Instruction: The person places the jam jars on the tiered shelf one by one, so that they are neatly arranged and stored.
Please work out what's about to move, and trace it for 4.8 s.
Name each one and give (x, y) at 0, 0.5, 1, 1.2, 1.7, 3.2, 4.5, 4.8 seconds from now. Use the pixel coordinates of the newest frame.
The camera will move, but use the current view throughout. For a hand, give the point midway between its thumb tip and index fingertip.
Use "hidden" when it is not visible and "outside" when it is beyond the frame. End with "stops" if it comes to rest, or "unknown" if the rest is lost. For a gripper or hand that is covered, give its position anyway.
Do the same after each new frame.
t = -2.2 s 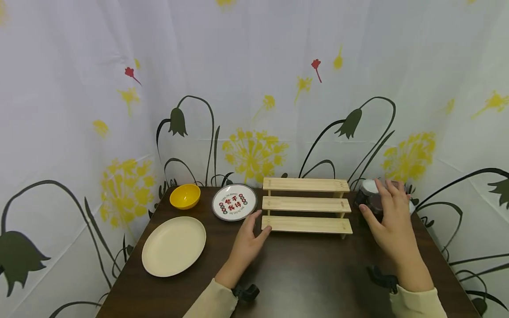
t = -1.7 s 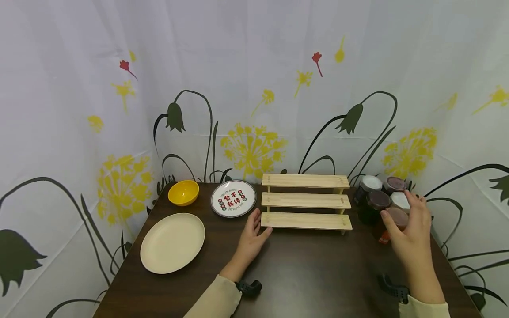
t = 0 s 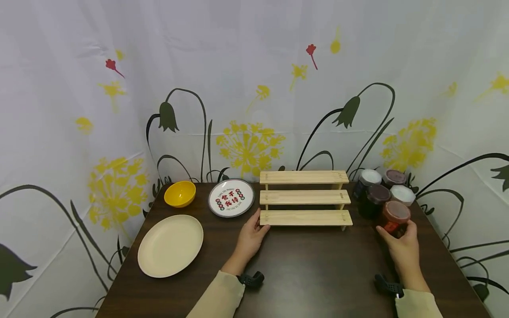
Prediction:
red jam jar: (393, 218) (393, 220) (395, 220) (390, 216) (333, 193) (290, 164) stops
right hand: (376, 220) (377, 220) (379, 223) (372, 218) (320, 193) (279, 169) (280, 175) (288, 182)

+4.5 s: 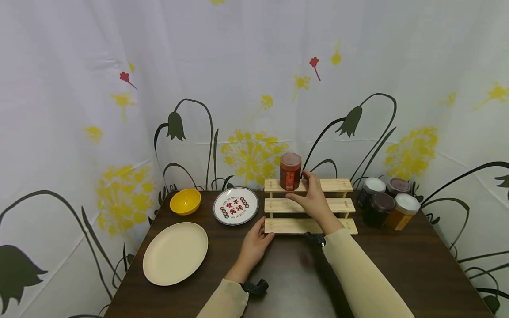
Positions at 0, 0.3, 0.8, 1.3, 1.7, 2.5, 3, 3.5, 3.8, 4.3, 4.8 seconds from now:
right hand: (285, 182) (292, 189) (313, 199) (362, 191) (399, 198) (401, 209) (394, 213) (391, 213) stops

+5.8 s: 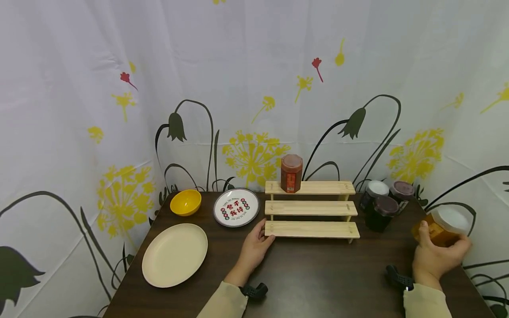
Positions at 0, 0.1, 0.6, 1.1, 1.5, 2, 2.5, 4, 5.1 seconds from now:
yellow jam jar with white lid: (440, 228) (436, 224) (425, 212) (375, 199) (350, 190) (338, 177) (335, 175) stops
right hand: (426, 220) (422, 217) (410, 207) (363, 197) (338, 187) (327, 174) (323, 176) (325, 179) (378, 202)

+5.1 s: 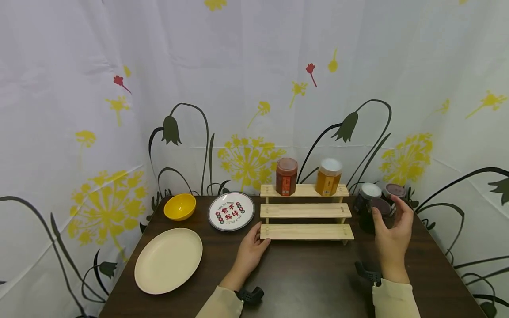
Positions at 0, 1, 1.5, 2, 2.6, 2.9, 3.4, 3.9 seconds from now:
dark purple jam jar: (377, 212) (376, 214) (376, 215) (376, 216) (375, 215) (383, 216) (392, 215) (367, 196)
right hand: (371, 203) (365, 214) (365, 215) (362, 216) (363, 216) (370, 215) (378, 210) (356, 196)

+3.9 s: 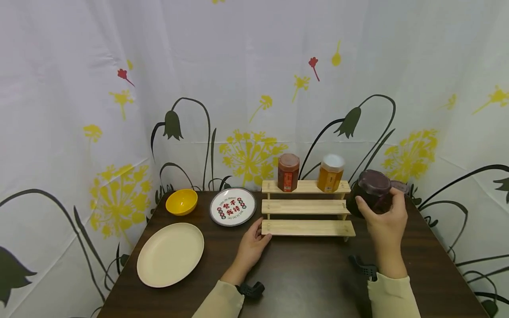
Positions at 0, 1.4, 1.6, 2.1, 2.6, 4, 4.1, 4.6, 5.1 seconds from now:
dark purple jam jar: (369, 193) (316, 204) (314, 202) (313, 200) (308, 200) (300, 196) stops
right hand: (358, 193) (304, 204) (303, 203) (306, 205) (302, 210) (289, 213) (289, 213) (318, 203) (361, 201)

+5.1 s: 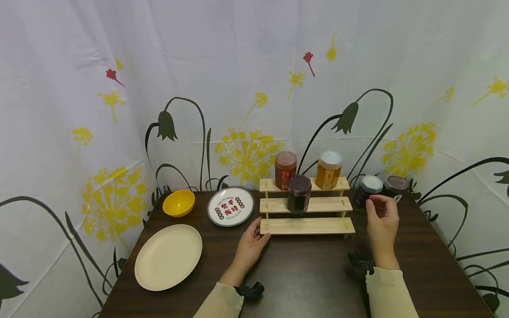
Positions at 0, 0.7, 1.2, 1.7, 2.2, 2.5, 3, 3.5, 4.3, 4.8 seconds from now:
black jam jar with white lid: (367, 190) (367, 190) (368, 192) (369, 193) (370, 197) (369, 200) (371, 203) (375, 205) (389, 203) (381, 202)
right hand: (359, 198) (368, 199) (361, 188) (360, 191) (361, 195) (361, 201) (358, 205) (361, 205) (372, 201) (365, 199)

